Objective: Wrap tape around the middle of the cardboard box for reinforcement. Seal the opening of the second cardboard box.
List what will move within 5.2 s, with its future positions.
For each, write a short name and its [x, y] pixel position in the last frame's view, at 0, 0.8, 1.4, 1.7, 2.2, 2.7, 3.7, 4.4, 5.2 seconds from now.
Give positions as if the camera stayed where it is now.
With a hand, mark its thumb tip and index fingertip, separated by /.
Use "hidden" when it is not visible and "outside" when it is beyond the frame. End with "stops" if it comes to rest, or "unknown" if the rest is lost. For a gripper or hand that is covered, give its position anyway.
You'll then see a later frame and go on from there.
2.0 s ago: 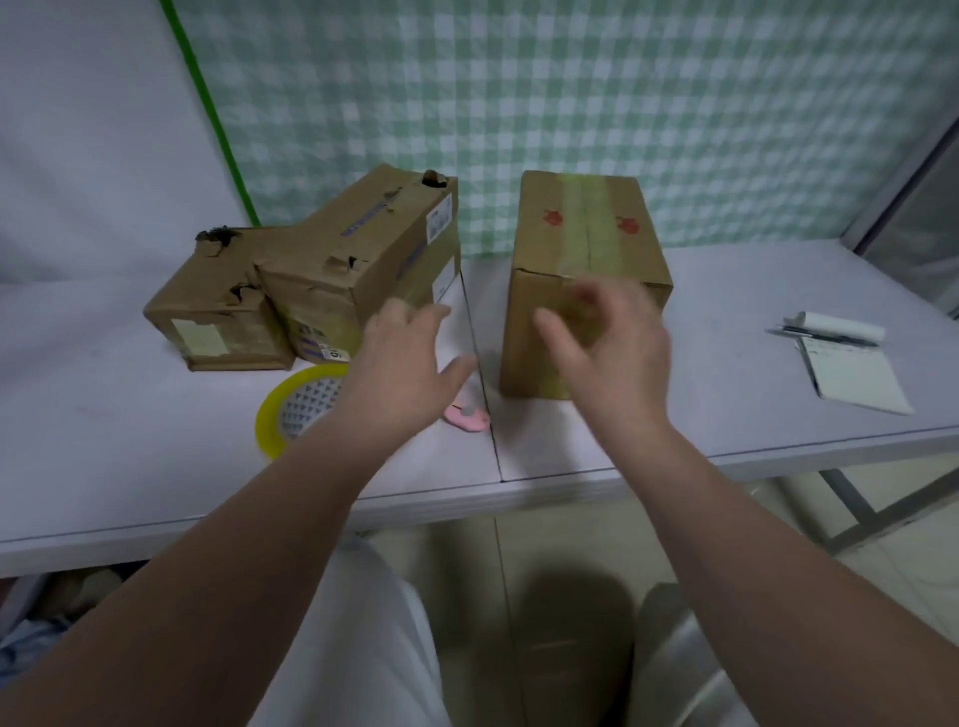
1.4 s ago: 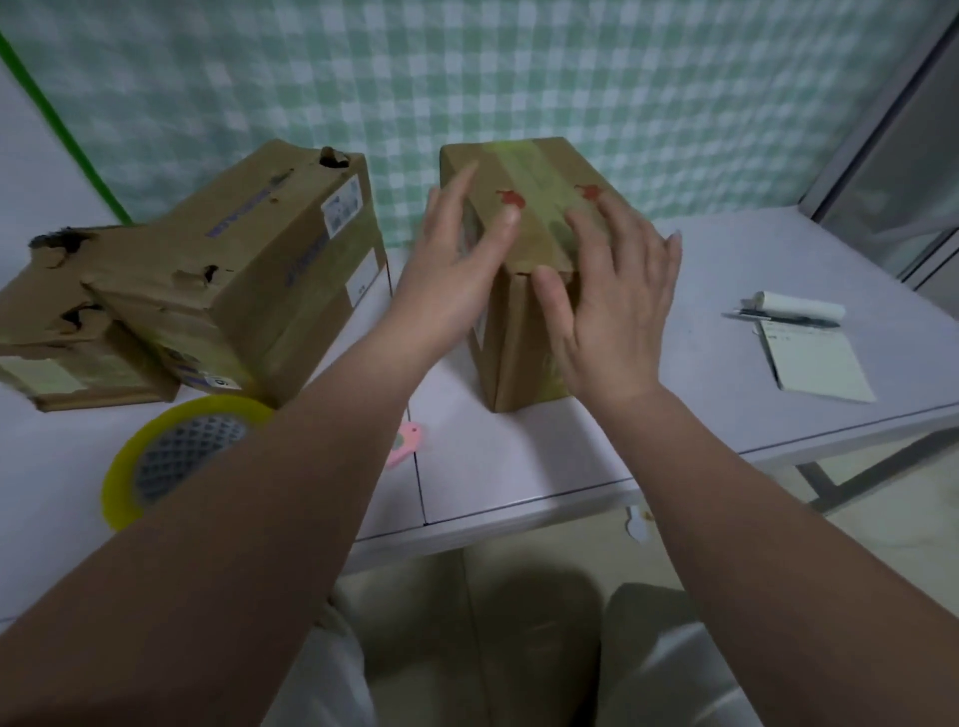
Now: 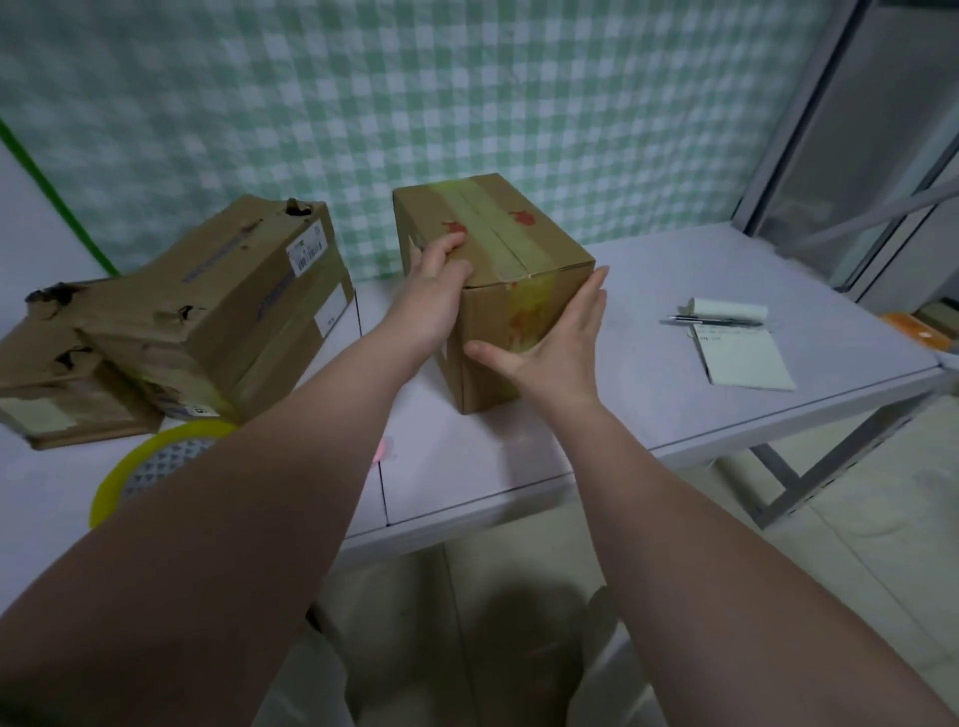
cardboard box with red stamps and shipping label: [491, 282] [635, 198] [639, 218] stops
long torn Decathlon cardboard box: [222, 312] [222, 312] [222, 312] [263, 316] [371, 314] [485, 352] [508, 333] [469, 337] [481, 353]
left hand: [462, 255]/[466, 226] [550, 174]/[543, 181] [407, 205]/[392, 190] [299, 285]/[208, 254] [332, 314]/[311, 220] [408, 346]/[459, 285] [367, 399]/[375, 393] [480, 354]/[486, 358] [481, 373]/[475, 357]
right hand: [464, 343]/[602, 269] [688, 156]/[684, 209] [596, 211]/[590, 210] [479, 277]/[475, 280] [471, 265]/[480, 257] [637, 305]/[612, 277] [584, 342]/[569, 339] [501, 367]/[490, 357] [471, 394]/[495, 407]

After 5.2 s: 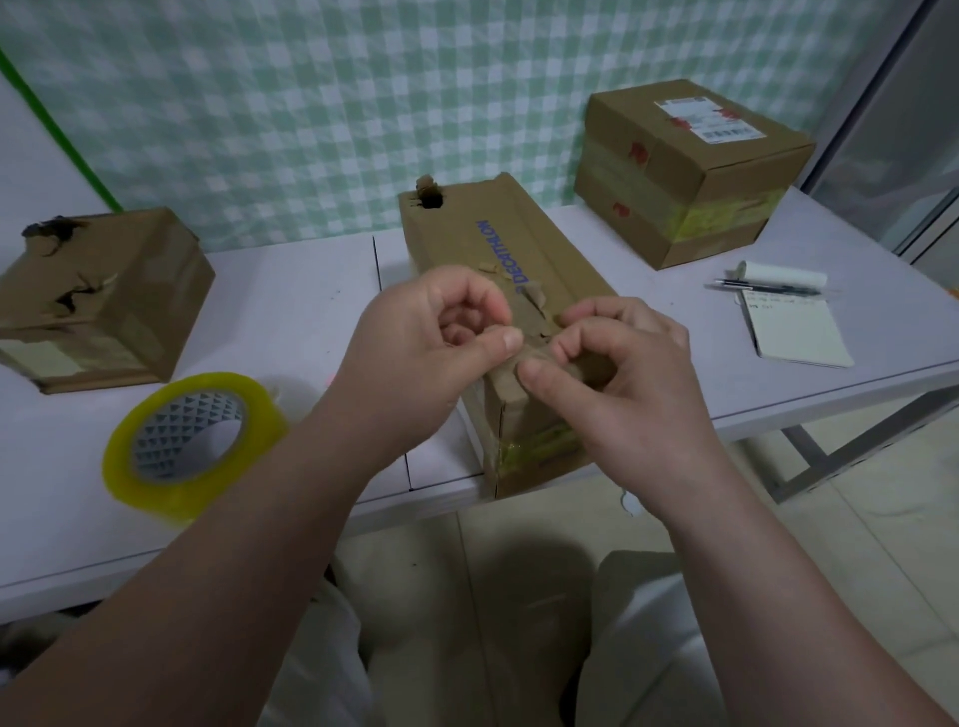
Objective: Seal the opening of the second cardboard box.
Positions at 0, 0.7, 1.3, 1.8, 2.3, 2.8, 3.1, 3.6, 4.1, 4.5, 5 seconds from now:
long torn Decathlon cardboard box: [512, 315] [501, 316] [501, 316] [501, 317] [503, 319] [507, 321] [503, 322] [484, 323] [470, 324] [498, 319] [498, 319]
yellow packing tape roll: [195, 447] [195, 447] [195, 447] [195, 447] [195, 447] [195, 447] [195, 447] [195, 447] [156, 465] [219, 585] outside
left hand: [524, 339]/[519, 321] [514, 357]/[523, 353] [500, 365]/[509, 331] [497, 354]/[521, 331] [524, 347]/[521, 351] [497, 313]/[520, 320] [499, 336]/[516, 314] [367, 323]/[389, 317] [250, 458]/[255, 370] [313, 497]/[268, 350] [379, 482]/[391, 466]
right hand: [510, 363]/[536, 378] [534, 363]/[543, 375] [534, 358]/[539, 369] [530, 356]/[533, 359] [559, 336]/[553, 350] [563, 328]/[538, 348] [516, 333]/[544, 347] [441, 398]/[508, 336] [419, 374]/[490, 318] [332, 448]/[363, 510] [384, 589]/[395, 574]

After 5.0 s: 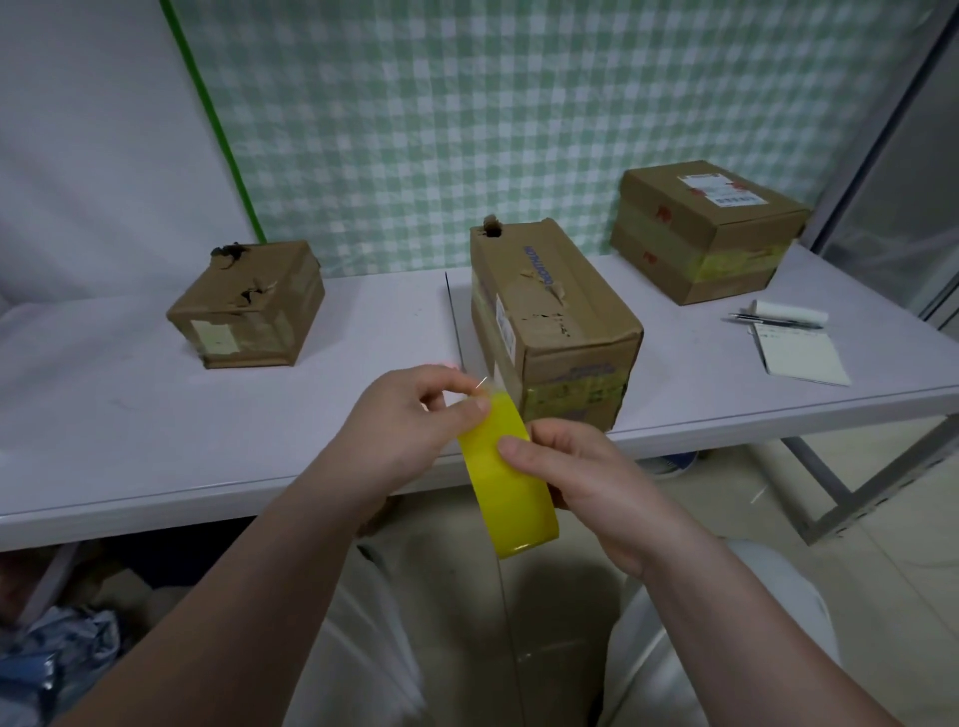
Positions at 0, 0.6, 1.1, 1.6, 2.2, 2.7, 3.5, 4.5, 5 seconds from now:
yellow packing tape roll: [508, 474] [564, 463] [630, 459] [616, 456] [644, 462] [617, 424] [599, 390] [596, 392] [591, 398]
left hand: [487, 393]/[491, 389] [519, 350]/[523, 367] [552, 324]/[572, 350] [565, 345]/[572, 356] [605, 343]/[604, 352] [559, 255]/[554, 269] [553, 276]/[541, 289] [549, 281]/[538, 290] [545, 289]/[515, 263]
right hand: [497, 440]/[489, 463] [527, 422]/[527, 438] [620, 402]/[588, 427] [591, 381]/[569, 422] [587, 377]/[604, 420] [594, 380]/[594, 399] [579, 319]/[574, 374] [578, 328]/[572, 382] [571, 336]/[569, 387]

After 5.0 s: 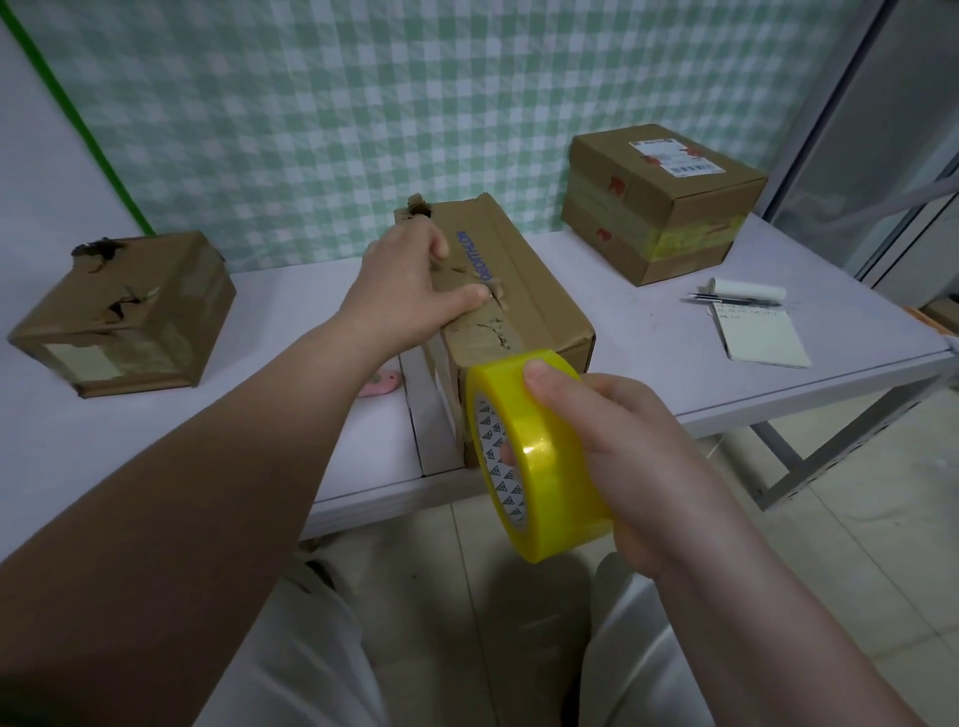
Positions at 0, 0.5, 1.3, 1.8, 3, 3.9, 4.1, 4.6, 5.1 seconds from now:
long torn Decathlon cardboard box: [498, 315] [494, 311] [493, 324] [495, 322] [496, 322] [475, 301] stops
yellow packing tape roll: [539, 454] [546, 454] [556, 504] [536, 493] [533, 484] [460, 446] [459, 434] [459, 430] [437, 443]
small pink box cutter: [378, 384] [378, 384] [378, 384] [378, 384] [378, 384] [378, 384] [385, 384] [377, 394] [436, 371]
left hand: [485, 287]/[448, 257] [465, 404]/[522, 319] [480, 409]/[531, 316] [516, 354]/[534, 314] [462, 360]/[521, 310] [373, 393]/[385, 375] [378, 402]/[387, 383] [353, 402]/[368, 379] [437, 375]/[459, 345]
right hand: [512, 363]/[515, 422] [516, 361]/[513, 415] [536, 409]/[531, 466] [511, 402]/[514, 453] [509, 403]/[508, 446] [460, 379]/[457, 400] [457, 369]/[449, 393] [454, 365]/[455, 393] [463, 328]/[424, 399]

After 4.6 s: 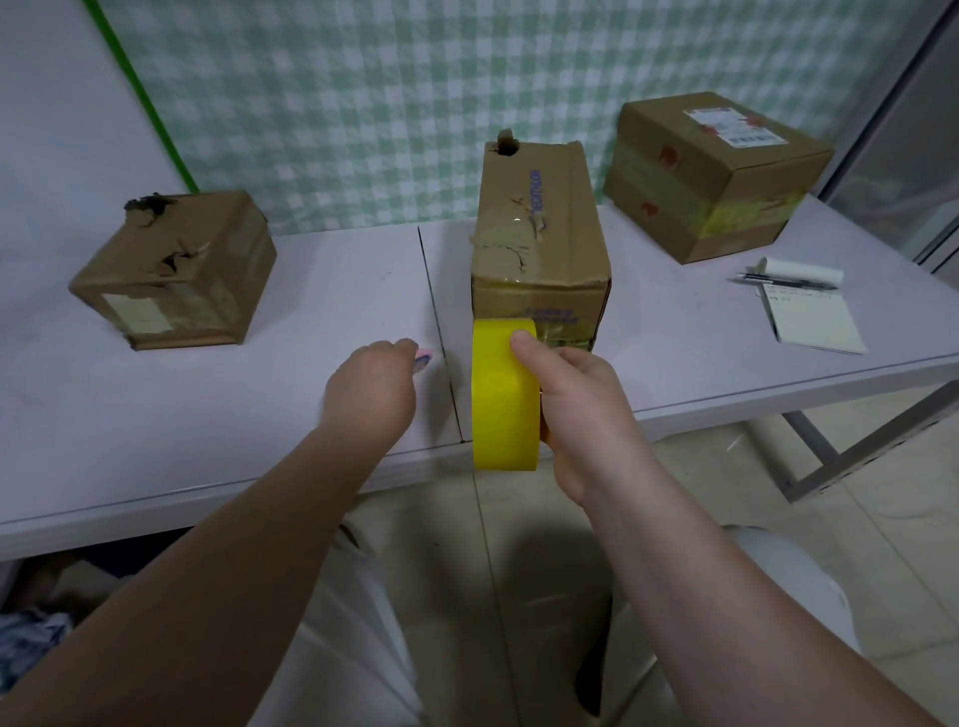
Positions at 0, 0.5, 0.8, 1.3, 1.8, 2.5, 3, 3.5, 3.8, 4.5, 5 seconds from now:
yellow packing tape roll: [506, 394] [491, 404] [493, 401] [483, 398] [483, 400] [479, 420] stops
small pink box cutter: [420, 358] [502, 325] [496, 323] [565, 286] [497, 233] [505, 243] [531, 230] [532, 289] [514, 295] [506, 297] [556, 294]
left hand: [393, 365]/[408, 345] [493, 336]/[518, 305] [475, 327]/[467, 255] [501, 351]/[505, 337] [507, 348]/[516, 337] [513, 354]/[513, 346] [510, 346]/[504, 347] [508, 348]/[508, 348] [508, 351]/[499, 339] stops
right hand: [506, 328]/[503, 358] [523, 288]/[479, 358] [501, 322]/[473, 331] [545, 279]/[581, 317] [480, 266]/[488, 247] [468, 290]/[495, 251] [533, 235]/[499, 203] [510, 275]/[512, 276] [493, 279]/[491, 285] [491, 277]/[501, 292] [550, 274]/[554, 300]

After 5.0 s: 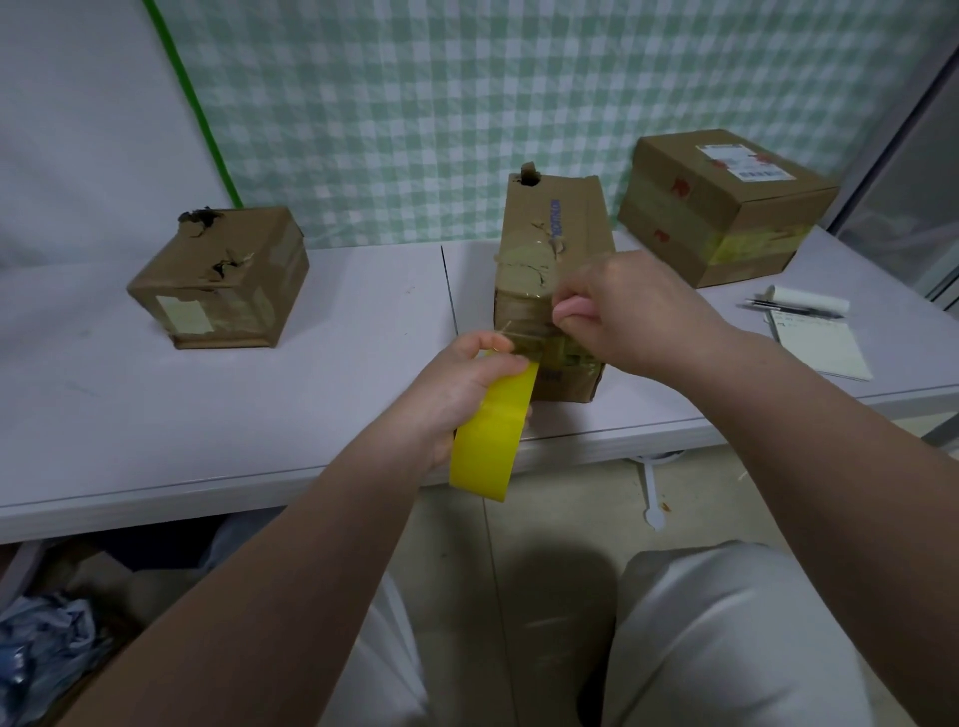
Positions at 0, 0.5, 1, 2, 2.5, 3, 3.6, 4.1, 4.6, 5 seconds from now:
long torn Decathlon cardboard box: [553, 283] [553, 283] [553, 283] [553, 283] [553, 283] [554, 269] [552, 270] [553, 275] [559, 276] [576, 283]
yellow packing tape roll: [493, 424] [482, 436] [481, 444] [411, 387] [398, 395] stops
small pink box cutter: [572, 309] [576, 345] [570, 343] [599, 276] [607, 240] [599, 242] [590, 247] [594, 253] hidden hidden
left hand: [526, 364]/[517, 348] [527, 386]/[525, 364] [518, 397]/[514, 336] [445, 354]/[443, 315] [486, 342]/[453, 275] [539, 302]/[546, 243] [520, 309]/[536, 245] [518, 325]/[538, 250] [528, 321]/[541, 245] [625, 320]/[640, 250]
right hand: [568, 291]/[570, 315] [573, 329]/[569, 331] [522, 354]/[529, 364] [552, 265]/[566, 256] [611, 233]/[580, 201] [540, 266]/[548, 260] [521, 295]/[553, 273] [524, 303]/[557, 271] [545, 302]/[571, 268] [606, 303]/[634, 273]

